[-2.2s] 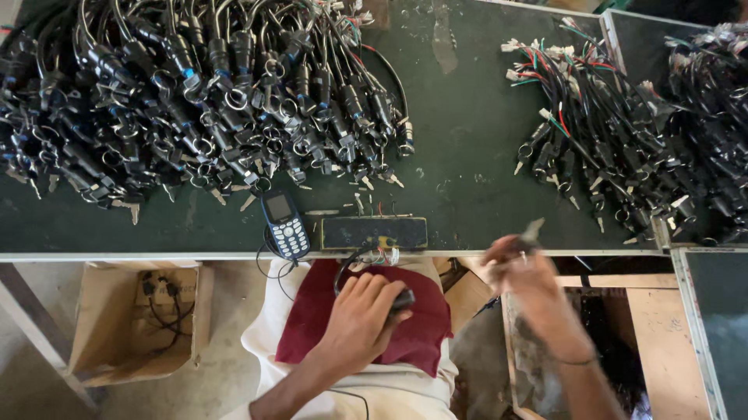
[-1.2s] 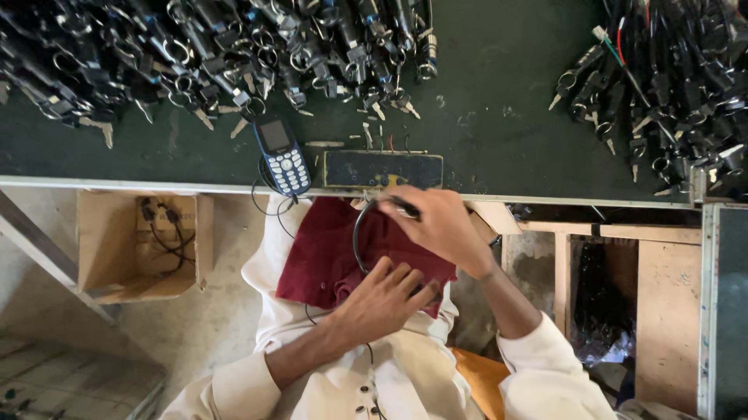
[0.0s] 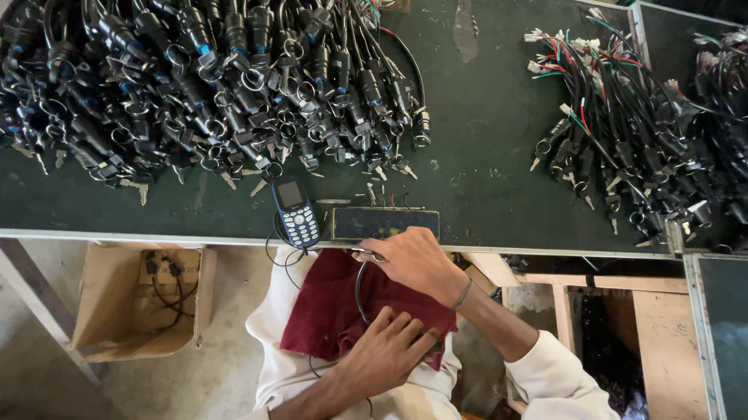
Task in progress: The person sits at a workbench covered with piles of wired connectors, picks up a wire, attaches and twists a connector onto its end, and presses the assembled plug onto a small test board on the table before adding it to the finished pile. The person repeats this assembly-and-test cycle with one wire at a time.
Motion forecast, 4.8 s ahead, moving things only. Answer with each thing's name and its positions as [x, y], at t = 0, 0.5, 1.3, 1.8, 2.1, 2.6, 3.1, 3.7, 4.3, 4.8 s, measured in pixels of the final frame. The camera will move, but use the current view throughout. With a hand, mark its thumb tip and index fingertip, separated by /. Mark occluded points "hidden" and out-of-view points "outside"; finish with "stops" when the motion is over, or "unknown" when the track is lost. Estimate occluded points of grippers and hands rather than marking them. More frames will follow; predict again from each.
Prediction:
black ignition switch with cable: [367, 318] [370, 323] [375, 325] [374, 327] [377, 328] [378, 330] [376, 330] [371, 326] [393, 317] [393, 312]
black-headed keys on a ring: [370, 253] [377, 228] [376, 245] [377, 244] [410, 238] [402, 237] [451, 265] [494, 300] [453, 318] [439, 315]
left hand: [408, 364]/[432, 330] [429, 365]/[440, 340] [437, 364]/[444, 338] [433, 361]/[442, 341] [435, 365]/[446, 340] [430, 364]/[447, 342] [431, 366]/[449, 344] [435, 361]/[436, 332] [420, 342]/[422, 307] [411, 331]/[417, 303]
right hand: [361, 258]/[367, 249] [369, 231]/[374, 229] [369, 242]/[382, 247] [368, 241]/[383, 245] [391, 231]/[403, 240] [389, 226]/[398, 230] [434, 263]/[432, 257] [484, 295]/[477, 283] [452, 321]/[443, 297] [433, 315]/[423, 278]

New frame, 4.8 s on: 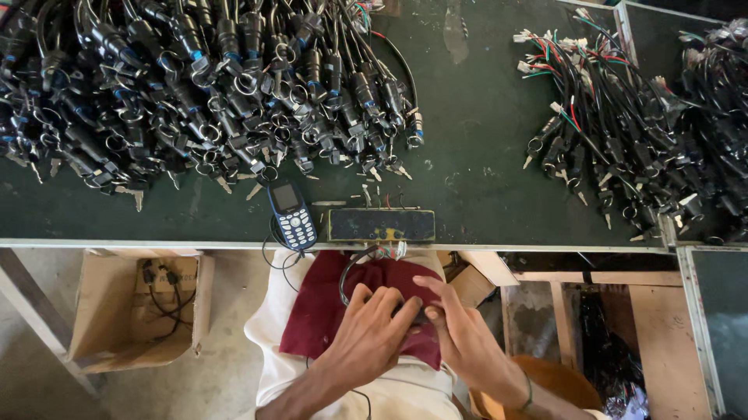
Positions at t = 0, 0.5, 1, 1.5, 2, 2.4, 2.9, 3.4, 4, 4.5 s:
black ignition switch with cable: [392, 312] [390, 313] [394, 310] [394, 307] [397, 316] [391, 298] [392, 300] [396, 300] [373, 320] [244, 12]
black-headed keys on a ring: [437, 314] [431, 320] [440, 311] [437, 307] [438, 318] [597, 251] [456, 280] [445, 294] hidden hidden
left hand: [410, 331]/[415, 302] [414, 336]/[411, 314] [417, 331]/[415, 302] [401, 330]/[412, 299] [412, 333]/[409, 313] [410, 316]/[406, 291] [409, 316]/[405, 291] [409, 311]/[410, 293] [437, 363]/[450, 336] [263, 70]/[279, 20]
right hand: [431, 314]/[421, 277] [429, 332]/[405, 296] [436, 325]/[436, 299] [433, 320]/[437, 305] [437, 333]/[434, 309] [554, 268]/[542, 261] [449, 276]/[438, 268] [439, 280]/[429, 269] [466, 293]/[455, 274] [634, 281]/[635, 254]

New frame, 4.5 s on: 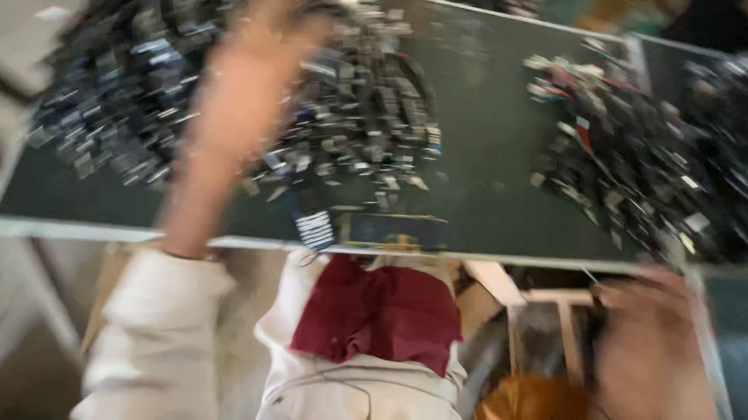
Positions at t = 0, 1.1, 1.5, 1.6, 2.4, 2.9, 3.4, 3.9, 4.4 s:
black ignition switch with cable: hidden [613, 177] outside outside [392, 282] [402, 300] [387, 294] [381, 292] [394, 295]
left hand: [299, 80]/[316, 37] [248, 40]/[237, 38] [341, 149]/[351, 104] [379, 187]/[385, 139] [378, 293]/[381, 289] [413, 301]/[416, 312] [399, 294]/[409, 293] [390, 287]/[398, 272] [402, 296]/[406, 281]
right hand: [641, 294]/[642, 268] [579, 151]/[596, 143] outside outside [413, 288]/[411, 279] [442, 282]/[432, 281] [446, 284]/[431, 277] [434, 296]/[426, 288] [422, 287]/[420, 286]

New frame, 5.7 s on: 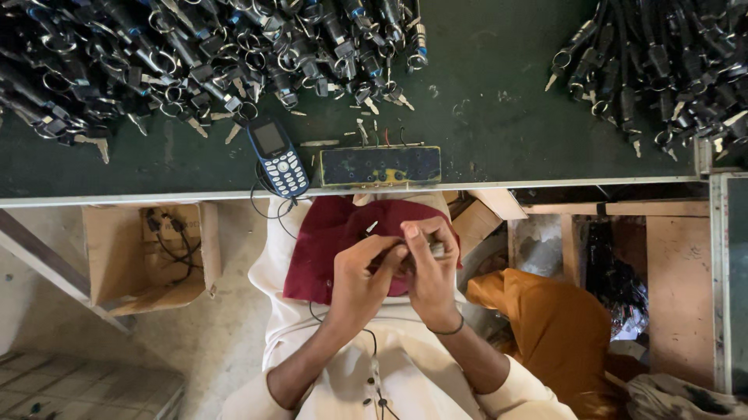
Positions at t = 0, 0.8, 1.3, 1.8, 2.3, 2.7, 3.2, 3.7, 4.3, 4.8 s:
black ignition switch with cable: [383, 257] [381, 253] [379, 256] [377, 258] [376, 260] [373, 255] [372, 230] [374, 228] [372, 245] [375, 254]
left hand: [399, 249]/[402, 245] [392, 246]/[396, 244] [392, 253]/[394, 251] [391, 253]/[394, 251] [391, 253]/[395, 255] [386, 243]/[390, 248] [386, 206]/[389, 213] [388, 201]/[389, 205] [372, 204]/[369, 207] [374, 210]/[369, 215]
right hand: [411, 230]/[408, 235] [408, 228]/[405, 237] [406, 233]/[405, 240] [412, 235]/[407, 239] [407, 239]/[403, 242] [404, 244]/[399, 237] [424, 215]/[409, 221] [408, 215]/[407, 236] [390, 200]/[384, 208] [394, 198]/[388, 201]

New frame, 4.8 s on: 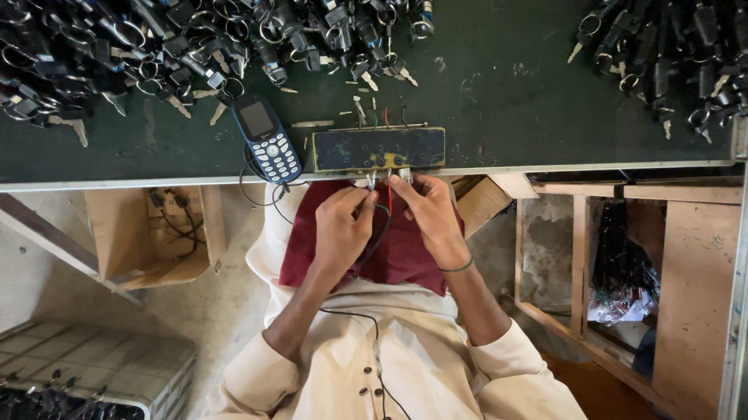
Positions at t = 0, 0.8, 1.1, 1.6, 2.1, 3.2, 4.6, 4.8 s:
black ignition switch with cable: [375, 239] [370, 239] [366, 236] [368, 228] [414, 241] [405, 236] hidden hidden
black-headed keys on a ring: hidden hidden hidden hidden [449, 238] [504, 203] hidden hidden
left hand: [374, 194]/[369, 199] [363, 191]/[361, 195] [362, 183]/[361, 191] [363, 176]/[370, 188] [374, 217]/[377, 207] [432, 252]/[430, 222] unknown
right hand: [396, 180]/[390, 183] [394, 178]/[389, 185] [412, 198]/[399, 201] [373, 230]/[357, 213] [435, 241]/[444, 245] [486, 203]/[492, 198] [629, 176]/[619, 147] [647, 153]/[635, 135]

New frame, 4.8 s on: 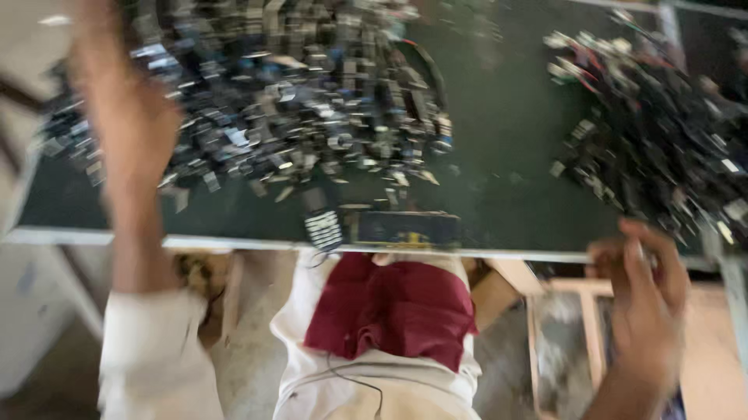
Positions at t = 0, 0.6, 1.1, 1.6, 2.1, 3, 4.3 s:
black ignition switch with cable: hidden [641, 150] [670, 150] [420, 270] [414, 294] [413, 309] [405, 308]
left hand: [160, 90]/[127, 16] [363, 300]/[377, 290] [413, 300]/[425, 276] [431, 256]/[439, 264] [416, 280]/[418, 284] [426, 287]/[433, 305] [420, 295]/[423, 311]
right hand: [626, 245]/[615, 231] [616, 147]/[631, 142] [637, 169]/[624, 177] [453, 274]/[441, 262] [434, 287]/[437, 272] [439, 281]/[428, 280] [424, 287]/[416, 284]

